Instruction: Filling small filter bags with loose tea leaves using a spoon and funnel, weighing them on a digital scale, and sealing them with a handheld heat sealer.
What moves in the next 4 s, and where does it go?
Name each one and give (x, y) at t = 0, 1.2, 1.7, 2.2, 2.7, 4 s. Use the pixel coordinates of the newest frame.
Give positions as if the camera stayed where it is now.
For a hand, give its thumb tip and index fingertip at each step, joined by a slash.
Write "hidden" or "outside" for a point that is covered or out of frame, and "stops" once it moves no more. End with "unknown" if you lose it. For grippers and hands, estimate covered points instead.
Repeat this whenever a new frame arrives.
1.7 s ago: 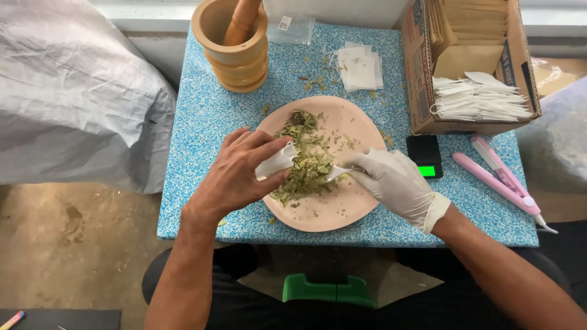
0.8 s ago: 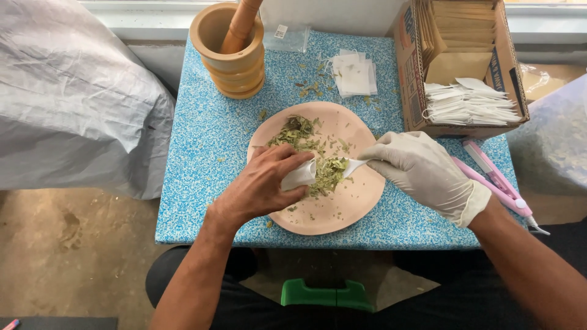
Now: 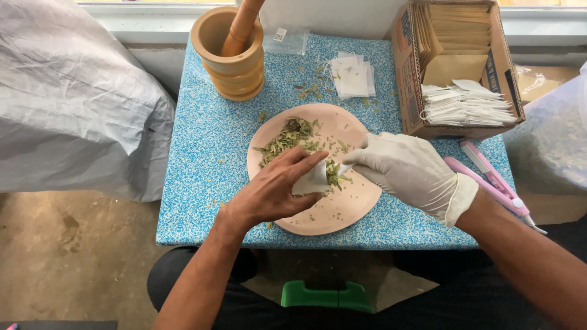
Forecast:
white filter tea bag: (313, 179) (322, 170) (315, 170) (307, 165) (311, 168) (280, 157)
white plastic spoon: (344, 168) (344, 150) (364, 124) (334, 175) (343, 182) (343, 182)
left hand: (319, 195)/(328, 150) (308, 171)/(324, 150) (303, 168)/(319, 150) (291, 162)/(307, 145) (294, 163)/(310, 146) (268, 153)/(280, 136)
right hand: (354, 165)/(351, 165) (384, 135)/(367, 145) (388, 127)/(382, 119) (342, 183)/(344, 175) (335, 170)/(336, 147) (319, 109)/(315, 108)

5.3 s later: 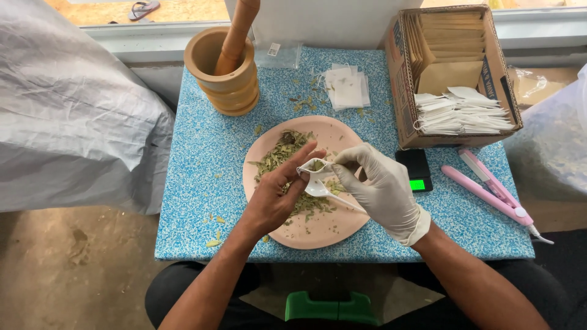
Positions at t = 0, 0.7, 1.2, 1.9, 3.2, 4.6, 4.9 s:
white filter tea bag: (316, 171) (320, 172) (314, 174) (317, 177) (240, 147) (278, 179) (301, 191)
white plastic spoon: (332, 196) (332, 196) (332, 196) (332, 196) (327, 185) (340, 180) (344, 182)
left hand: (308, 177)/(315, 141) (334, 192)/(315, 147) (317, 184)/(314, 148) (316, 186)/(319, 157) (250, 158)/(238, 124) (284, 191)/(289, 157) (305, 203)/(314, 173)
right hand: (337, 168)/(335, 163) (335, 174)/(334, 168) (327, 184)/(325, 166) (334, 175)/(330, 167) (343, 190)/(344, 184) (356, 179)/(349, 177) (361, 184)/(351, 174)

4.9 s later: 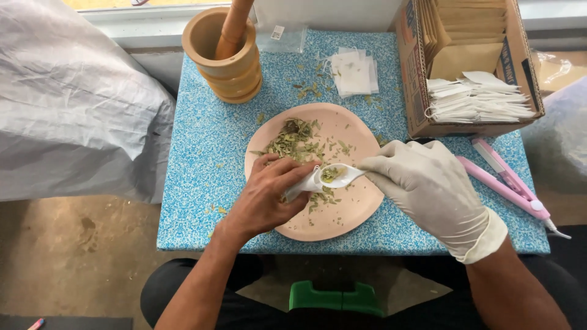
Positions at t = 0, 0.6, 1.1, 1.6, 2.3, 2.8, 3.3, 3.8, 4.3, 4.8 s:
white filter tea bag: (305, 182) (325, 176) (258, 148) (259, 150) (269, 162) (287, 172) (300, 174) (309, 176) (310, 176) (305, 170)
white plastic spoon: (350, 173) (351, 165) (347, 141) (319, 172) (340, 164) (349, 155) (350, 159) (347, 150) stops
left hand: (309, 195)/(318, 163) (313, 180)/(322, 151) (240, 143)/(246, 138) (252, 151)/(242, 127) (269, 158)/(268, 135) (286, 164)/(286, 149) (294, 167)/(297, 156) (301, 170)/(304, 149) (297, 170)/(304, 152) (290, 165)/(296, 152)
right hand: (368, 175)/(358, 165) (367, 159)/(363, 162) (365, 144)/(361, 142) (336, 173)/(328, 172) (361, 163)/(345, 159) (371, 158)/(354, 150) (370, 162)/(352, 152) (369, 154)/(358, 151) (366, 156)/(356, 149) (373, 159)/(361, 148)

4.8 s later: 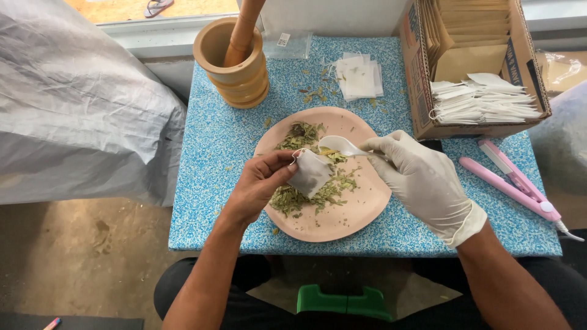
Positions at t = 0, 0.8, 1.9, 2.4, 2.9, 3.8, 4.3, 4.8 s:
white filter tea bag: (310, 172) (270, 157) (268, 159) (270, 165) (296, 173) (317, 174) (299, 157) (302, 151)
white plastic spoon: (349, 148) (346, 168) (354, 198) (327, 179) (353, 161) (349, 158) (355, 154) (328, 189)
left hand: (294, 167)/(301, 154) (254, 151)/(261, 139) (254, 151)/(254, 141) (259, 156)/(262, 154) (292, 173)/(291, 151) (307, 174)/(311, 145) (289, 156)/(291, 132) (292, 156)/(289, 132)
right hand: (376, 160)/(364, 149) (362, 167)/(359, 166) (368, 194)/(367, 192) (344, 178)/(336, 173) (374, 164)/(363, 154) (366, 156)/(361, 154) (378, 156)/(372, 152) (336, 198)/(343, 189)

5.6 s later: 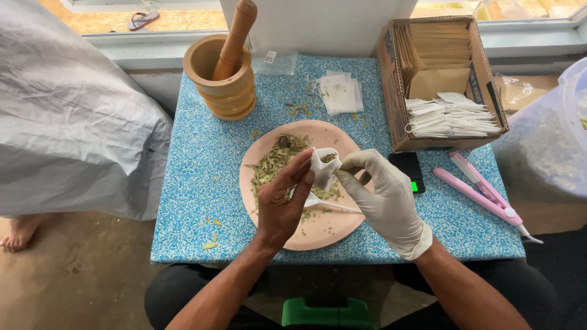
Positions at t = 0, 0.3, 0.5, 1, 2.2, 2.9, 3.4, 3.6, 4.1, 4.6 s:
white filter tea bag: (325, 168) (324, 166) (324, 168) (320, 166) (396, 162) (391, 165) (365, 150) (320, 171) (267, 141) (271, 142)
left hand: (313, 175)/(308, 149) (315, 175)/(314, 158) (315, 173)/(315, 159) (313, 168)/(310, 163) (247, 142)/(246, 128) (258, 148)/(261, 135) (293, 163)/(296, 145) (321, 179)/(320, 179) (261, 148)/(267, 143) (264, 148)/(272, 147)
right hand: (336, 174)/(339, 168) (345, 165)/(343, 163) (348, 167)/(344, 161) (338, 175)/(333, 169) (411, 169)/(416, 167) (394, 183)/(402, 165) (376, 156)/(379, 148) (329, 170)/(329, 163) (447, 187)/(433, 180) (437, 192)/(426, 184)

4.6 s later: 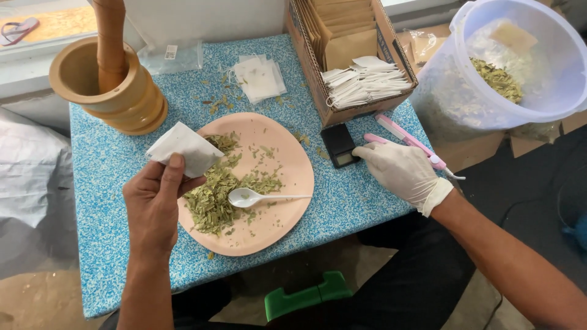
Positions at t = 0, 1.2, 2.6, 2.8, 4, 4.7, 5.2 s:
white filter tea bag: (184, 149) (329, 102) (334, 142) (334, 142) (324, 145) (332, 143) (324, 144)
left hand: (175, 159)/(187, 154) (161, 166)/(172, 139) (167, 164)/(171, 149) (168, 163)/(188, 154) (154, 162)/(165, 151) (172, 163)/(176, 151) (156, 159)/(167, 148)
right hand: (369, 157)/(358, 151) (348, 114)/(350, 109) (385, 115)/(365, 110) (355, 91)/(339, 85) (329, 167)/(329, 139) (346, 127)/(340, 129) (329, 168)/(327, 141)

